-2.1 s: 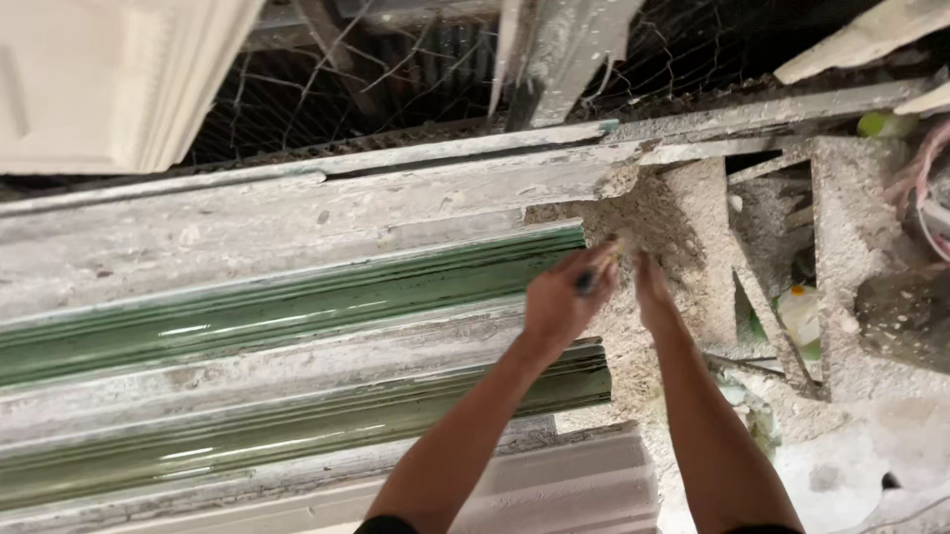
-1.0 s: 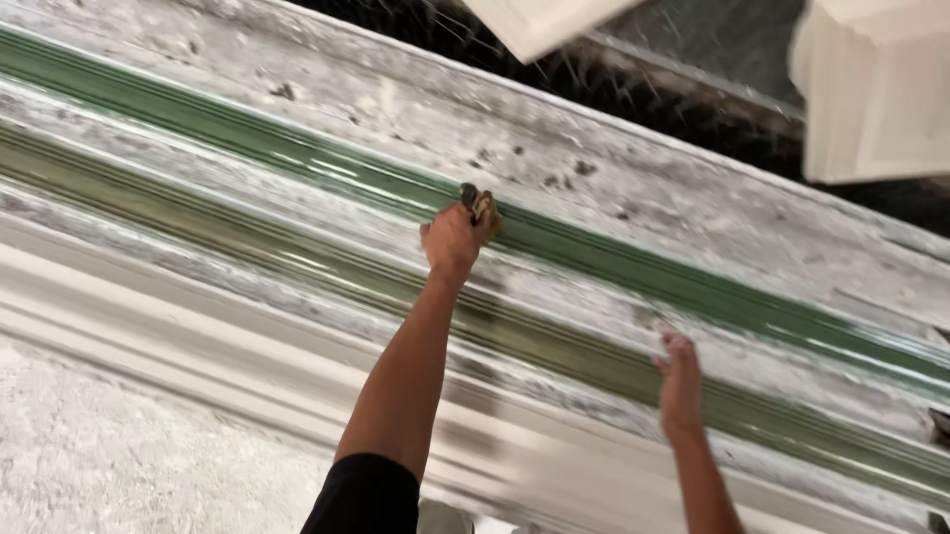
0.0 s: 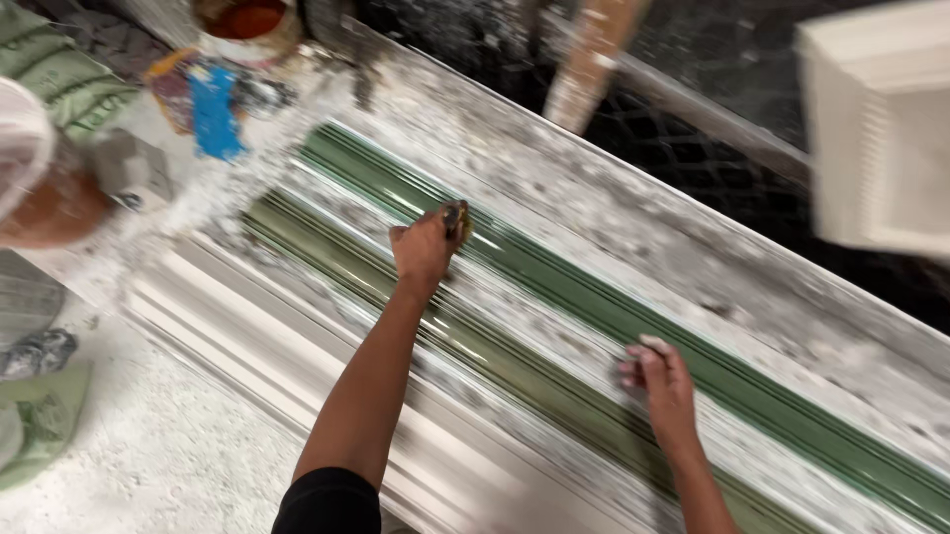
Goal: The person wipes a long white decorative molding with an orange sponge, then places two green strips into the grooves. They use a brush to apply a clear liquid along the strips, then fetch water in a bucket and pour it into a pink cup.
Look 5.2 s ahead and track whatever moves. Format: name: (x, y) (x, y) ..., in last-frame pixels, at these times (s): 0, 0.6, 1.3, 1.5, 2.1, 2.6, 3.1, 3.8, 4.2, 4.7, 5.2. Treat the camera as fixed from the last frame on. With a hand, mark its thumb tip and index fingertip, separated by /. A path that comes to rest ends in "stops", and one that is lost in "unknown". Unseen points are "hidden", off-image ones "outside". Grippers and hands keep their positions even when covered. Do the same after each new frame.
yellow-bristled paintbrush: (457, 223) (294, 104) (291, 31) (279, 19) stops
purple-handled putty knife: hidden hidden (203, 74) (203, 74) (270, 97) (393, 196) (497, 282) (509, 286) (539, 295) (542, 295) (512, 299)
left hand: (463, 220)/(451, 217) (306, 115)/(293, 107) (286, 16)/(284, 27) (300, 106)/(300, 107) (269, 105)/(278, 98) (401, 205)/(414, 201) (535, 303)/(525, 296) (532, 307)/(526, 300) (560, 317)/(556, 311) (570, 326)/(554, 316) (526, 311)/(530, 307)
right hand: (652, 355)/(644, 341) (490, 282)/(489, 278) (518, 349)/(519, 346) (500, 340)/(502, 337) (506, 363)/(505, 358) (532, 370)/(538, 367) (585, 388)/(601, 382) (598, 391)/(622, 377) (598, 389)/(620, 379) (603, 390)/(623, 380) (573, 370)/(589, 362)

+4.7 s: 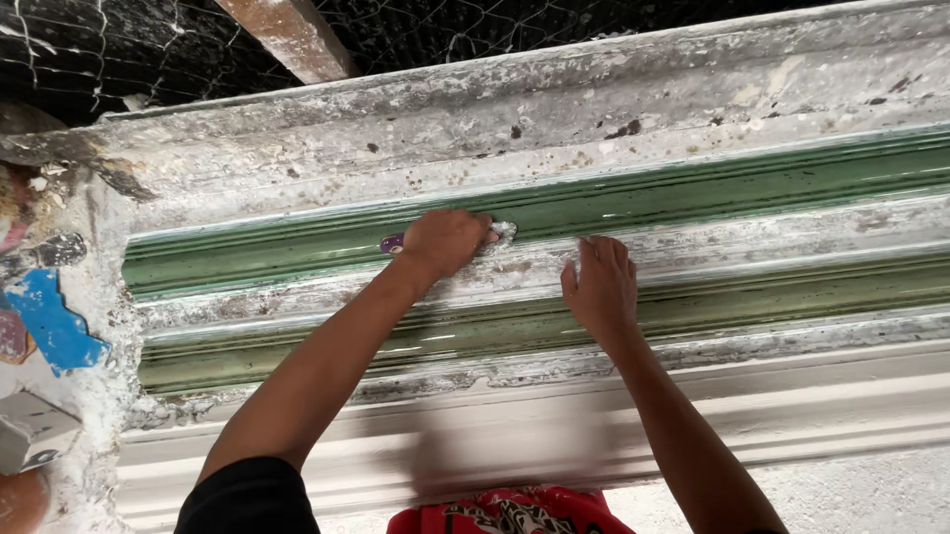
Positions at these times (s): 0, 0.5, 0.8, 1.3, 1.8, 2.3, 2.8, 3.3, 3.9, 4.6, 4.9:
purple-handled putty knife: (448, 237) (421, 268) (400, 285) (298, 291) (34, 334) outside outside hidden hidden hidden hidden
plaster-coated orange bucket: (19, 504) (19, 504) (19, 504) (19, 504) (19, 504) (19, 504) (24, 458) (20, 467) outside outside outside
left hand: (497, 239)/(479, 237) (447, 261)/(448, 252) (431, 274)/(431, 264) (302, 277)/(295, 285) outside outside outside outside outside outside outside
right hand: (569, 266)/(581, 243) (531, 269)/(542, 250) (495, 254)/(508, 248) (472, 255)/(493, 258) (344, 271)/(364, 286) (242, 316)/(259, 327) (71, 435)/(116, 430) (91, 454)/(101, 419) outside outside outside

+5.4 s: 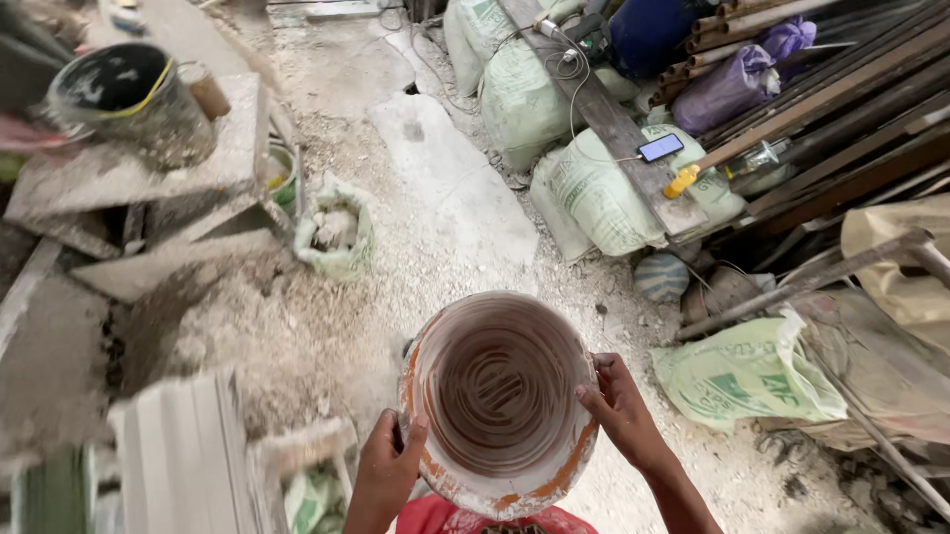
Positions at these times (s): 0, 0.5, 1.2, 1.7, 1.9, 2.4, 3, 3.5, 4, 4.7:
plaster-coated orange bucket: (499, 403) (457, 162) outside outside outside outside outside outside outside (294, 84)
left hand: (425, 415)/(410, 439) (394, 167)/(374, 191) outside outside outside outside outside outside outside (295, 61)/(304, 69)
right hand: (584, 386)/(583, 365) (518, 184)/(539, 163) outside outside outside outside outside outside outside (242, 31)/(249, 39)

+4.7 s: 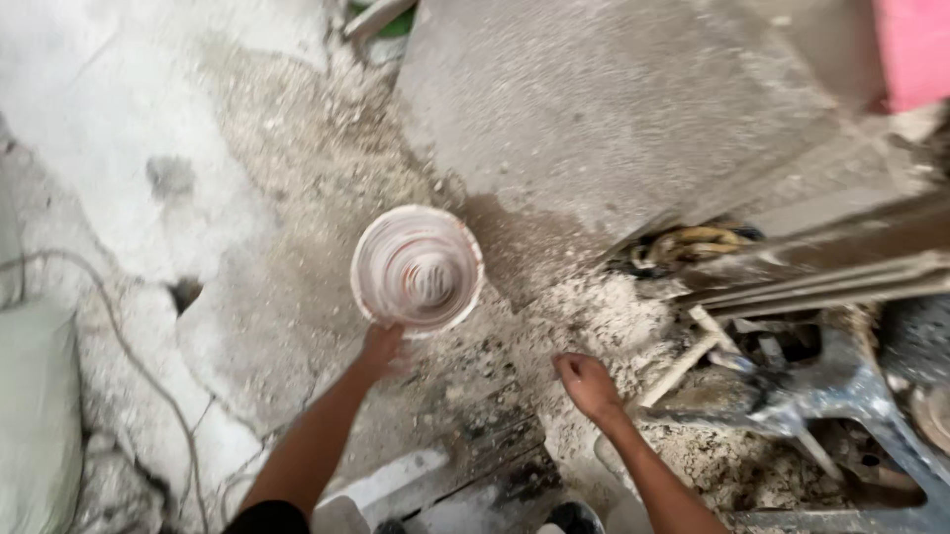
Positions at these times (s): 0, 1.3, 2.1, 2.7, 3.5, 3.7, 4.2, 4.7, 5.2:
pink plastic dipper cup: (916, 52) (849, 8) (652, 339) (643, 345) (641, 347) (642, 347) (634, 345) stops
black faucet handle: hidden (745, 377) (744, 354) (743, 337) (742, 347) stops
left hand: (411, 304)/(407, 318) (713, 70)/(792, 22) (619, 374)/(599, 380) (610, 370)/(592, 374) (607, 369)/(587, 378) (607, 366)/(588, 374) (594, 367)/(581, 380) stops
right hand: (548, 348)/(547, 366) (740, 446)/(755, 409) (732, 349)/(736, 329) (740, 349)/(739, 331) (752, 353)/(749, 337) (756, 357)/(753, 358) (758, 362)/(757, 356) (758, 360)/(759, 346) (760, 364)/(757, 346)

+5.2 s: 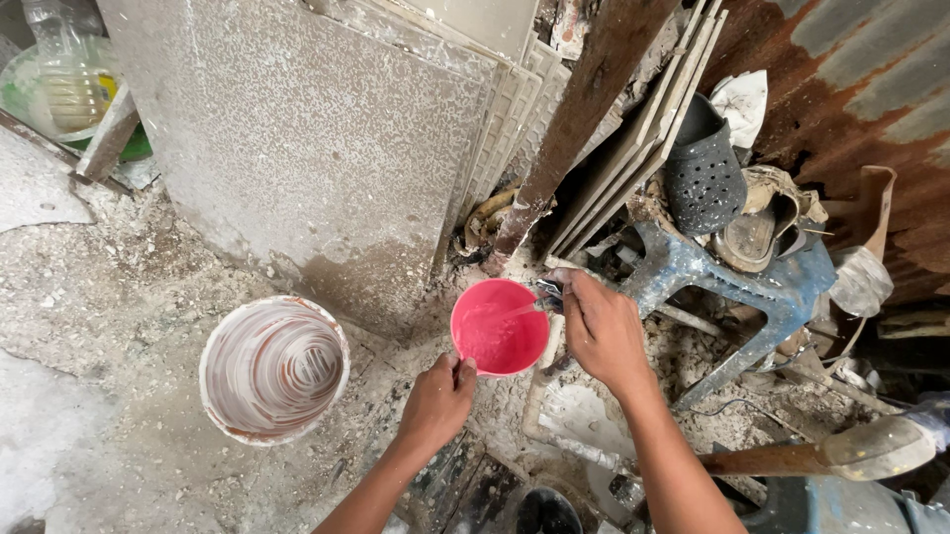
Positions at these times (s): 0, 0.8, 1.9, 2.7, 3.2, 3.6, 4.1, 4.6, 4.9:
left hand: (468, 368)/(466, 385) (467, 361)/(464, 384) (470, 357)/(469, 379) (469, 356)/(464, 378) (469, 353)/(466, 376) (469, 354)/(464, 376) (468, 357)/(466, 377) (469, 353)/(464, 375) (472, 348)/(472, 373)
right hand: (570, 295)/(562, 281) (567, 292)/(562, 284) (572, 285)/(565, 274) (572, 285)/(561, 269) (571, 283)/(563, 274) (569, 284)/(560, 269) stops

